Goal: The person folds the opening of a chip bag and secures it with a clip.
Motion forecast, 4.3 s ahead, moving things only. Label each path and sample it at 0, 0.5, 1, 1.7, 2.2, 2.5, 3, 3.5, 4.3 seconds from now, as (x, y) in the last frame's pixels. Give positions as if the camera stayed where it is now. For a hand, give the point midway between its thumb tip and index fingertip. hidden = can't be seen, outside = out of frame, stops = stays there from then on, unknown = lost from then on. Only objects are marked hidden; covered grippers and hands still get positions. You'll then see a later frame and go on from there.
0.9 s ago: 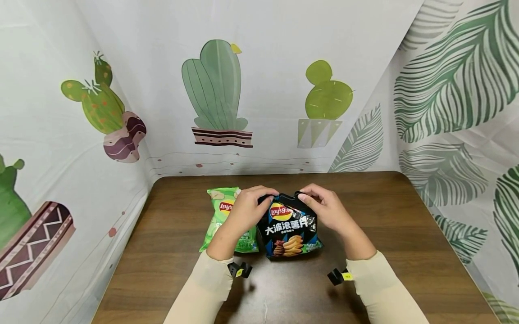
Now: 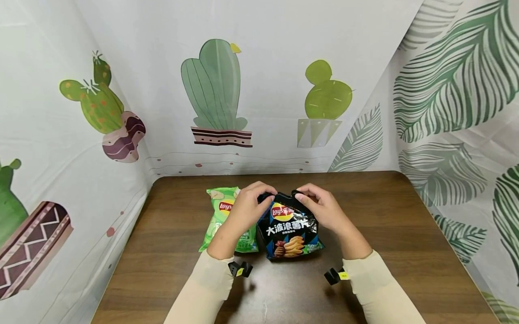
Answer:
black Lay's chip bag with black clip: (289, 228) (288, 226) (287, 222) (292, 218) (296, 217) (299, 217) stops
left hand: (278, 196) (276, 194) (268, 183) (268, 191) (275, 201) (279, 207) (284, 216) (291, 222) (290, 223)
right hand: (299, 196) (299, 195) (304, 193) (314, 190) (317, 188) (318, 189) (320, 190) (321, 196) (315, 201)

